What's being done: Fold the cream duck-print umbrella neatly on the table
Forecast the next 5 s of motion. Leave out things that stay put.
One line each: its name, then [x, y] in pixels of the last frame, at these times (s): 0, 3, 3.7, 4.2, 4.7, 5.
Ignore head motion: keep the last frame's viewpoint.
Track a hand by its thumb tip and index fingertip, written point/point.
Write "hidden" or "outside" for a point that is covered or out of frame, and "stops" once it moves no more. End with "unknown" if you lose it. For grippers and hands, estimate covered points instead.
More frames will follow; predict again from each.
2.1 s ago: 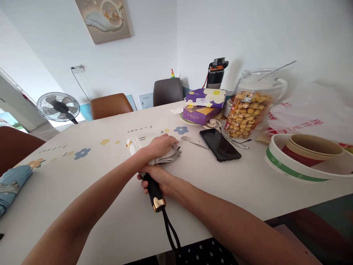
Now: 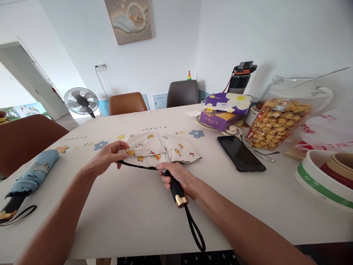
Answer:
cream duck-print folding umbrella: [164, 155] [166, 148] [158, 153] [174, 149] [170, 157] [171, 158]
right hand: [157, 167]/[162, 168] [162, 153]/[166, 166] [153, 167]/[154, 173] [163, 155]/[168, 159] [158, 162]/[162, 166] [159, 166]/[163, 166]

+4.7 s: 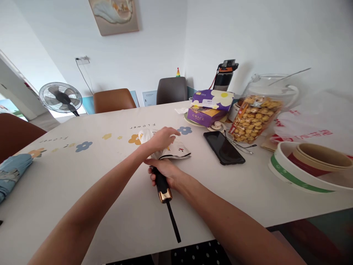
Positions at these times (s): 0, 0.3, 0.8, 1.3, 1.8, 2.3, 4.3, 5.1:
cream duck-print folding umbrella: [158, 155] [158, 156] [156, 152] [153, 151] [153, 153] [151, 154] [156, 146] [144, 153]
left hand: [174, 139]/[180, 136] [181, 145]/[186, 145] [124, 131]/[128, 126] [115, 150]/[115, 150] [107, 155]/[111, 155] [123, 145]/[128, 138] [149, 146]/[148, 143] unknown
right hand: [145, 161]/[150, 164] [146, 165]/[150, 165] [145, 165]/[147, 166] [151, 148]/[150, 161] [145, 162]/[148, 166] [146, 170]/[151, 169] [148, 154]/[152, 158] [137, 166]/[144, 172]

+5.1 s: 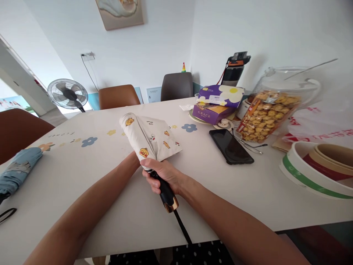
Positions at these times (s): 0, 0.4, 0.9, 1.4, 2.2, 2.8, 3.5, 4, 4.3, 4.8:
cream duck-print folding umbrella: [148, 149] [160, 146] [152, 150] [157, 151] [156, 155] [156, 152] stops
right hand: [140, 162]/[147, 169] [148, 154]/[155, 160] [145, 152]/[146, 156] [146, 155]/[148, 157] [147, 164]/[150, 161] [144, 159]/[145, 160] [153, 146]/[152, 157] [148, 160]/[153, 160] [147, 164]/[152, 162] [146, 163]/[151, 162]

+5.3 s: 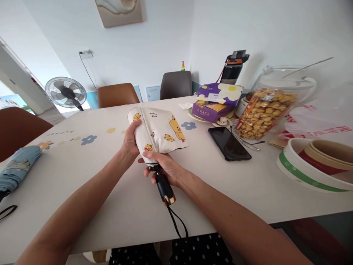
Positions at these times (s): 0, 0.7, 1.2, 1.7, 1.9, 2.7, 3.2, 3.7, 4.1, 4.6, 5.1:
cream duck-print folding umbrella: [152, 146] [156, 152] [155, 156] [156, 154] [156, 152] [152, 151] [153, 146] [149, 148] [151, 148] [148, 149] [140, 156]
left hand: [142, 120]/[151, 122] [158, 127]/[159, 120] [176, 139]/[181, 143] [165, 123]/[171, 119] [144, 122]/[149, 115] [108, 150]/[107, 151] [106, 148]/[111, 145] [119, 128]/[120, 136] [118, 134]/[117, 134] [138, 129]/[145, 132] [118, 125]/[134, 127]
right hand: [144, 152]/[144, 154] [143, 158]/[147, 160] [143, 161]/[147, 162] [143, 161]/[146, 162] [143, 160]/[147, 161] [151, 144]/[151, 157] [148, 148]/[150, 154] [144, 151]/[151, 160] [145, 151]/[151, 157] [139, 156]/[144, 156] [132, 163]/[137, 172]

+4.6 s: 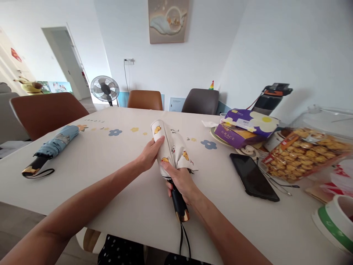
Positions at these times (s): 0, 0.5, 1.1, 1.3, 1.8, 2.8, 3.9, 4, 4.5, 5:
cream duck-print folding umbrella: [169, 156] [161, 161] [165, 163] [166, 164] [160, 164] [160, 154] [161, 153] [161, 153] [156, 150] [157, 151]
left hand: [165, 136]/[169, 140] [149, 128]/[159, 132] [153, 133]/[162, 141] [163, 143]/[165, 146] [159, 143]/[161, 146] unknown
right hand: [162, 161]/[164, 162] [155, 165]/[155, 174] [154, 166]/[157, 173] [153, 167]/[158, 170] [154, 164]/[152, 163] [151, 159]/[152, 162] [154, 157]/[154, 160] [153, 158]/[153, 159] [155, 153]/[154, 158] [156, 153]/[158, 160]

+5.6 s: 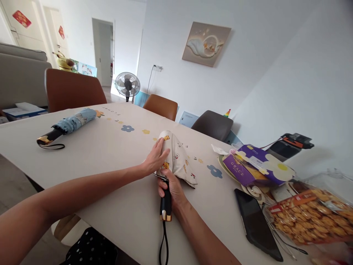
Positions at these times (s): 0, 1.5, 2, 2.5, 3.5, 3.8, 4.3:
cream duck-print folding umbrella: [171, 162] [160, 163] [155, 161] [158, 161] [166, 163] [159, 164] [159, 164]
right hand: [162, 169]/[162, 175] [156, 170]/[152, 182] [152, 169]/[150, 190] [158, 167]/[151, 176] [158, 164]/[155, 181] [153, 166]/[148, 184] [154, 167]/[148, 172]

